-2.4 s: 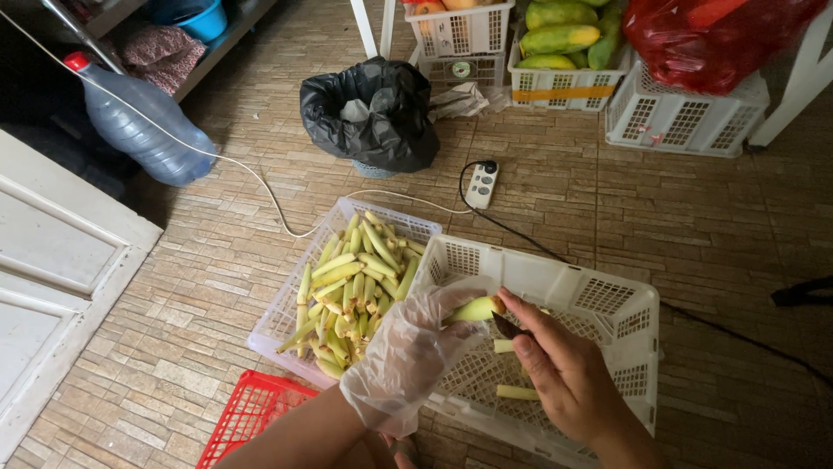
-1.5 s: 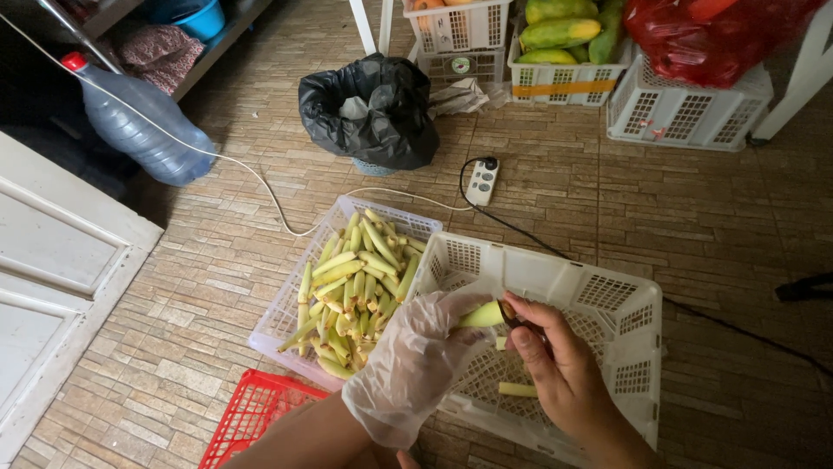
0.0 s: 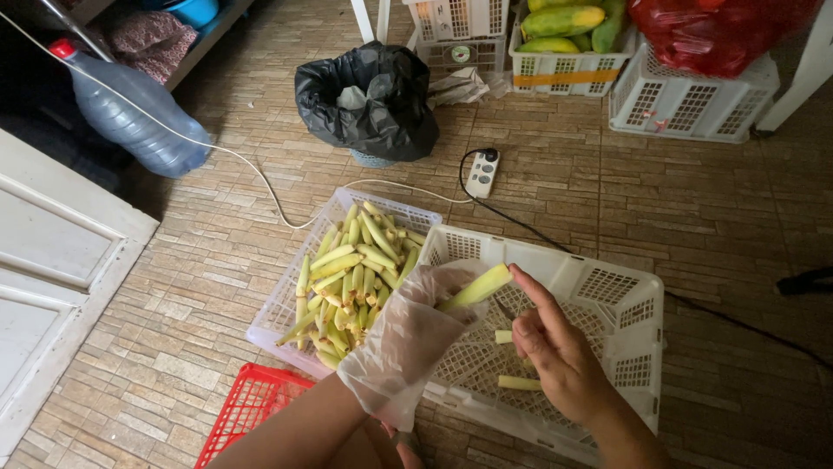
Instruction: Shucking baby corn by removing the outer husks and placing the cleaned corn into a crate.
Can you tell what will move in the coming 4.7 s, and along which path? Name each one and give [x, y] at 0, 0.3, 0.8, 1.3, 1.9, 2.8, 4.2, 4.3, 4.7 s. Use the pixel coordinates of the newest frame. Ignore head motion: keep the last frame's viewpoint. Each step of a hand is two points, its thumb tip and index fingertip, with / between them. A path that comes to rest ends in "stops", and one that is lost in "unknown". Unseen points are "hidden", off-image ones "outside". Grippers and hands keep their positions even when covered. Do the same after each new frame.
baby corn ear: [475, 289] [478, 289] [494, 298] [485, 286] [483, 287] [504, 312] [475, 286] [468, 279] [452, 271]
left hand: [471, 318]/[478, 282] [472, 314]/[467, 291] [484, 324]/[486, 307] [485, 317]/[478, 290] [479, 316]/[474, 291] [489, 341]/[492, 321] [475, 310]/[483, 270] [472, 301]/[474, 267] [457, 270]/[453, 237]
right hand: [522, 324]/[514, 272] [519, 323]/[514, 270] [518, 324]/[520, 281] [532, 319]/[523, 270] [523, 321]/[519, 272] [524, 334]/[534, 299] [506, 325]/[512, 267] [498, 327]/[503, 272] [504, 327]/[499, 301]

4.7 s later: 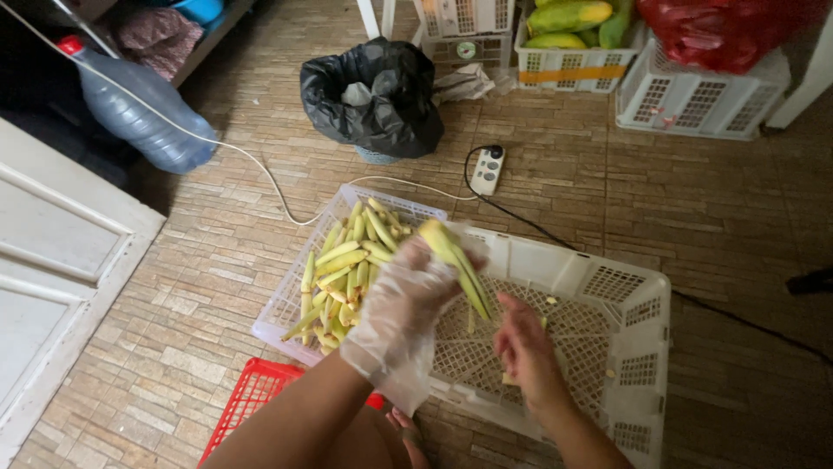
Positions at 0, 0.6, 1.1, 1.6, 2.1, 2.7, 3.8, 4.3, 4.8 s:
small paring knife: hidden [527, 316] [550, 296] [568, 295] [567, 299] [565, 305] [521, 297] [325, 281] [372, 271]
baby corn ear: [456, 264] [489, 302] [502, 295] [511, 297] [530, 289] [519, 285] [266, 438] stops
left hand: [461, 263]/[457, 230] [475, 278]/[467, 279] [476, 297]/[487, 282] [479, 301]/[481, 287] [496, 288]/[492, 279] [489, 275]/[478, 283] [288, 375]/[283, 374] [333, 251]/[337, 222] [289, 306]/[295, 299]
right hand: [507, 320]/[502, 294] [506, 323]/[515, 324] [531, 299]/[532, 316] [542, 293]/[543, 309] [530, 313]/[530, 325] [535, 298]/[537, 294] [501, 317]/[502, 309] [307, 299]/[304, 290] [349, 302]/[354, 279]

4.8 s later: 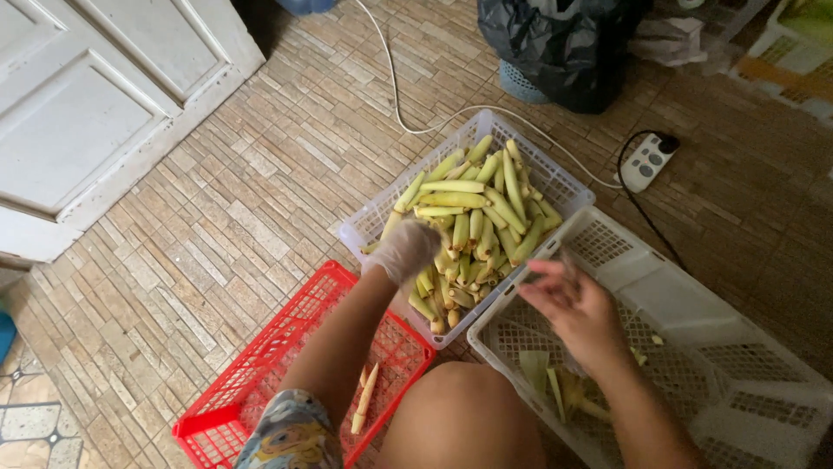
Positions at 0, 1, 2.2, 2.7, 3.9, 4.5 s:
small paring knife: [569, 271] [780, 383] outside outside [828, 404] hidden
baby corn ear: hidden [607, 237] outside outside outside outside
left hand: [416, 246]/[422, 239] [594, 210]/[608, 202] outside outside outside outside
right hand: [525, 294]/[535, 267] [791, 394]/[726, 349] outside outside outside/[820, 402] [808, 425]/outside

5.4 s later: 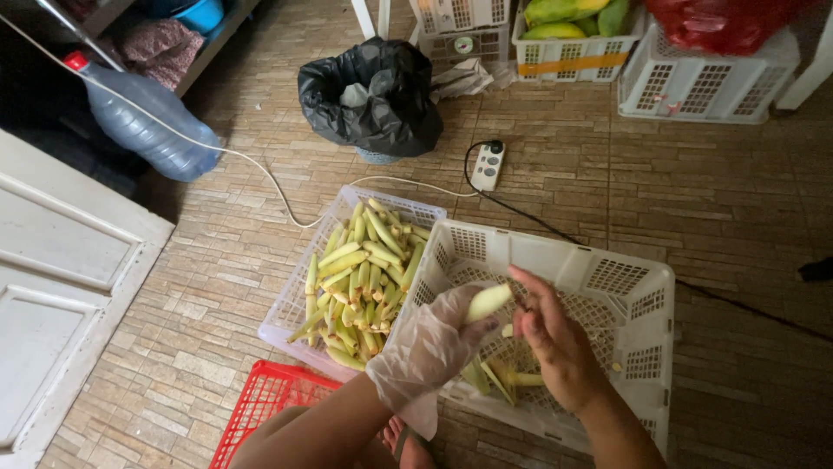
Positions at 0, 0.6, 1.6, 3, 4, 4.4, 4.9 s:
left hand: [487, 325]/[490, 290] [477, 320]/[483, 289] [488, 323]/[480, 284] [477, 334]/[490, 305] [476, 318]/[469, 286] [486, 331]/[493, 308] [485, 320]/[483, 296]
right hand: [515, 325]/[511, 275] [515, 319]/[498, 280] [554, 285]/[544, 270] [512, 324]/[517, 267] [516, 315]/[516, 262] [521, 322]/[524, 262] [524, 318]/[520, 263]

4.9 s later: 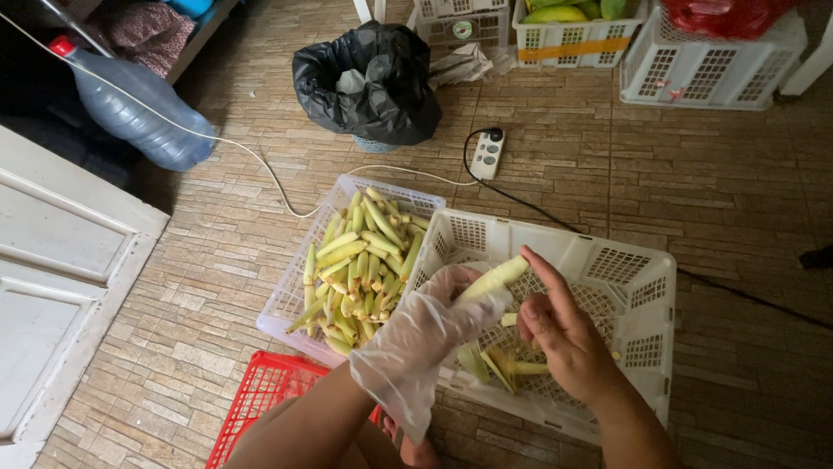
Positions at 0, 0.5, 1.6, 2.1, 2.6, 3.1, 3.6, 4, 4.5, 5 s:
small paring knife: [511, 300] [510, 298] hidden [513, 297] [519, 303] [524, 309] [528, 314] [542, 305] [564, 290] [551, 312]
baby corn ear: [491, 281] [486, 280] [494, 344] [485, 280] [475, 268] [444, 246] [492, 301] [496, 300] [501, 305] [493, 296]
left hand: [488, 311]/[486, 287] [490, 310]/[483, 283] [484, 336]/[512, 354] [483, 301]/[497, 266] [480, 293]/[486, 248] [451, 262]/[456, 215] [471, 270]/[469, 266] [468, 275]/[470, 274] [480, 304]/[485, 287] [471, 296]/[477, 278]
right hand: [527, 310]/[524, 254] [522, 312]/[521, 255] [542, 346]/[536, 256] [528, 304]/[498, 275] [507, 312]/[502, 257] [495, 314]/[489, 282] [494, 314]/[509, 314] [513, 294]/[525, 310] [541, 291]/[550, 301] [520, 310]/[518, 300]

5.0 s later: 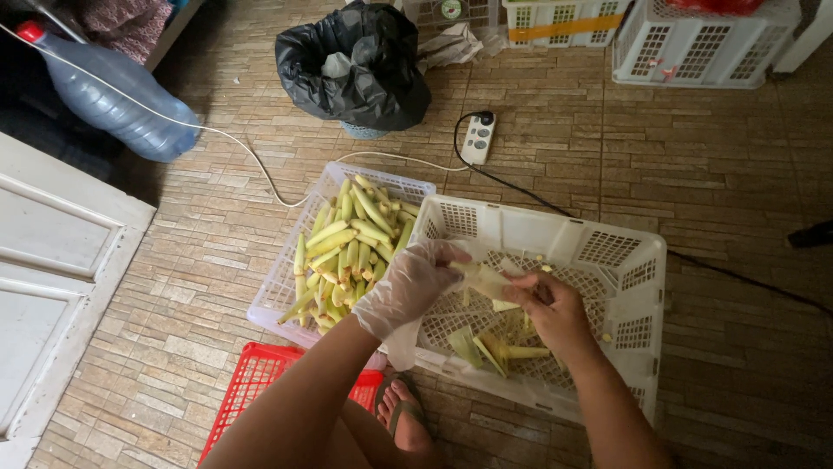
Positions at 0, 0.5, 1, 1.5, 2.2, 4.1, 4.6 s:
small paring knife: [543, 294] [528, 294] [512, 294] [611, 266] [584, 270] [547, 284] [574, 269]
baby corn ear: [484, 280] [463, 254] [497, 291] [547, 276] [542, 235] [501, 243] [504, 244]
left hand: [462, 280]/[468, 261] [450, 254]/[447, 242] [504, 295]/[490, 260] [527, 304]/[521, 294] [504, 286]/[502, 269] [479, 238]/[482, 259] [549, 276]/[518, 246]
right hand: [512, 293]/[510, 283] [511, 299]/[526, 265] [494, 302]/[495, 277] [564, 278]/[572, 260] [562, 266]/[554, 267] [520, 278]/[517, 285] [541, 283]/[551, 276]

